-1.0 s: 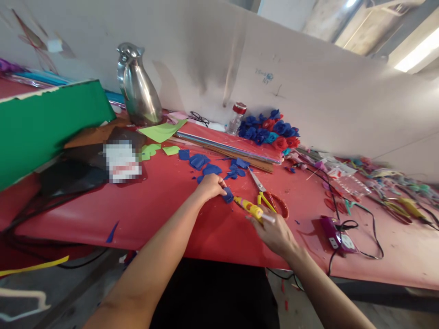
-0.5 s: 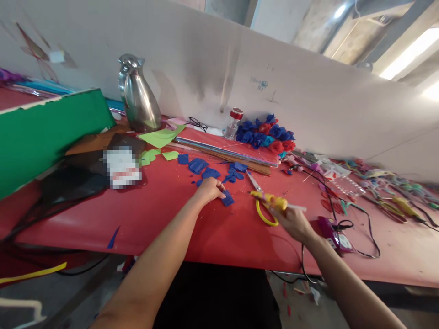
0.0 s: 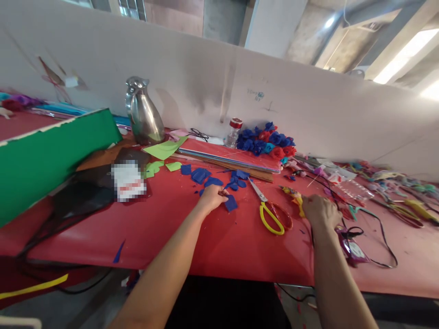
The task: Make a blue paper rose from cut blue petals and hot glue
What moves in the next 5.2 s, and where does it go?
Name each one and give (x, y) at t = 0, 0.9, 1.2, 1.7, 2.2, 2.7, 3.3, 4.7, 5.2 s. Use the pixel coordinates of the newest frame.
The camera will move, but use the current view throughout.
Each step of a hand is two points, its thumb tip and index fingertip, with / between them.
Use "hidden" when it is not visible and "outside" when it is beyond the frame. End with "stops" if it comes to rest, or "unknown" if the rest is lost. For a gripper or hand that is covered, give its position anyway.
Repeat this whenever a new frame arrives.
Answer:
yellow hot glue gun: (287, 204) (305, 198) stops
blue paper rose bud on a thin stick: (230, 203) (229, 172) (233, 175) (240, 180) (241, 180) (240, 181) (241, 181) (236, 178) (238, 177)
left hand: (227, 199)/(230, 197) (223, 182)/(226, 187) (233, 184)/(231, 189) (238, 185)/(235, 193) (240, 186)/(236, 194) (241, 188)/(238, 196) (241, 189)/(232, 192) (237, 186)/(231, 188) (239, 186)/(233, 188)

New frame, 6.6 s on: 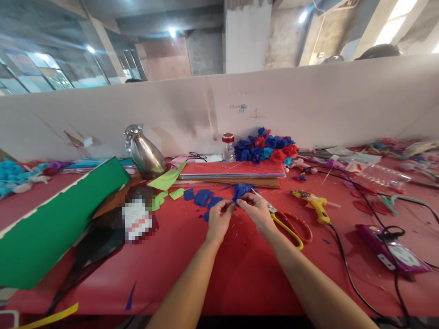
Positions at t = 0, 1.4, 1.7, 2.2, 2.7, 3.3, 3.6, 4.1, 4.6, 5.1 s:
left hand: (234, 203)/(237, 206) (237, 207)/(235, 209) (238, 206)/(234, 211) (237, 202)/(233, 210) (235, 203)/(234, 209) (234, 204)/(234, 208) (234, 204)/(234, 209) (235, 206)/(234, 206) (234, 204)/(232, 198) (235, 206)/(233, 202)

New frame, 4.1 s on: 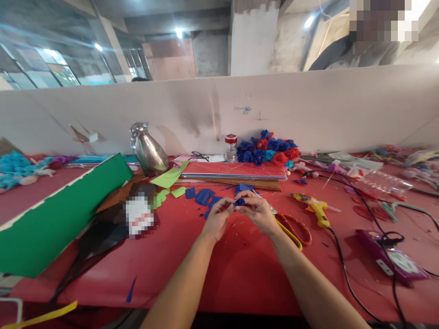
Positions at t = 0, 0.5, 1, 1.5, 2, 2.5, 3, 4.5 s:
blue paper rose bud on a thin stick: (239, 202) (237, 196) (233, 197) stops

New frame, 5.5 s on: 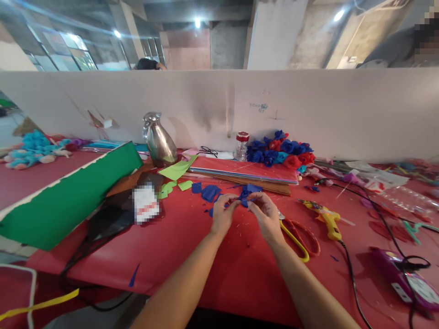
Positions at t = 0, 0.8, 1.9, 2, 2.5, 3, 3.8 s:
left hand: (240, 200)/(240, 199) (243, 203)/(242, 202) (244, 204)/(245, 205) stops
right hand: (248, 202)/(248, 199) (251, 200)/(250, 201) (252, 199)/(252, 201) (253, 199)/(253, 201) (255, 197)/(252, 198) (252, 197)/(249, 199) (244, 201)/(243, 200)

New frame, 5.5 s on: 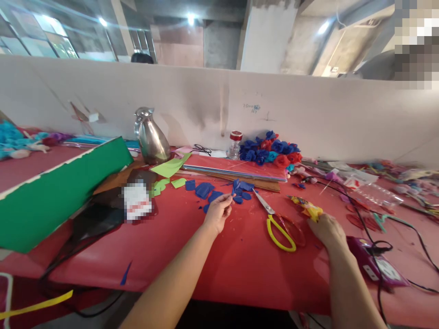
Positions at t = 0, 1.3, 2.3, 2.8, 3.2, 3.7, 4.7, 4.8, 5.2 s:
yellow hot glue gun: (311, 210) (259, 204) (279, 200) (302, 197) (308, 205) (315, 213) stops
left hand: (234, 198)/(233, 197) (236, 200)/(232, 201) (236, 199)/(234, 201) (234, 197)/(233, 200) (233, 195)/(233, 196) (236, 196)/(236, 197) (235, 199)/(234, 204) (235, 200)/(234, 205) (234, 203)/(234, 211)
right hand: (311, 219)/(314, 222) (251, 208)/(252, 212) (269, 202)/(272, 217) (287, 198)/(288, 209) (286, 201)/(288, 206) (241, 193)/(247, 194) (237, 199)/(234, 205) (237, 202)/(234, 206) (237, 209)/(233, 211)

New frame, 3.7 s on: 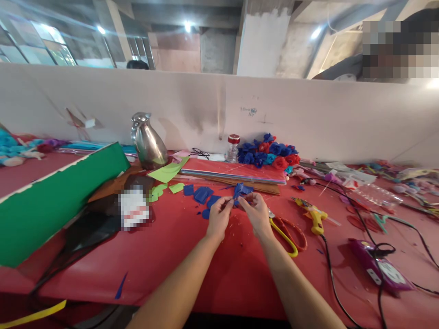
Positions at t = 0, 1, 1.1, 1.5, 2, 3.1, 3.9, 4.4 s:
blue paper rose bud on a thin stick: (237, 194) (235, 196) (235, 197) (235, 204) (238, 208) (233, 209) stops
left hand: (235, 200)/(235, 201) (234, 203)/(233, 208) (234, 204)/(233, 209) (233, 208)/(234, 216) (236, 210)/(236, 218) (233, 218)/(234, 216) (234, 219)/(235, 219) (243, 224)/(240, 216)
right hand: (240, 197)/(246, 197) (237, 203)/(234, 209) (236, 206)/(233, 210) (236, 213)/(232, 216) (312, 220)/(310, 218) (231, 224)/(227, 226) (230, 225)/(224, 225) (232, 224)/(228, 221)

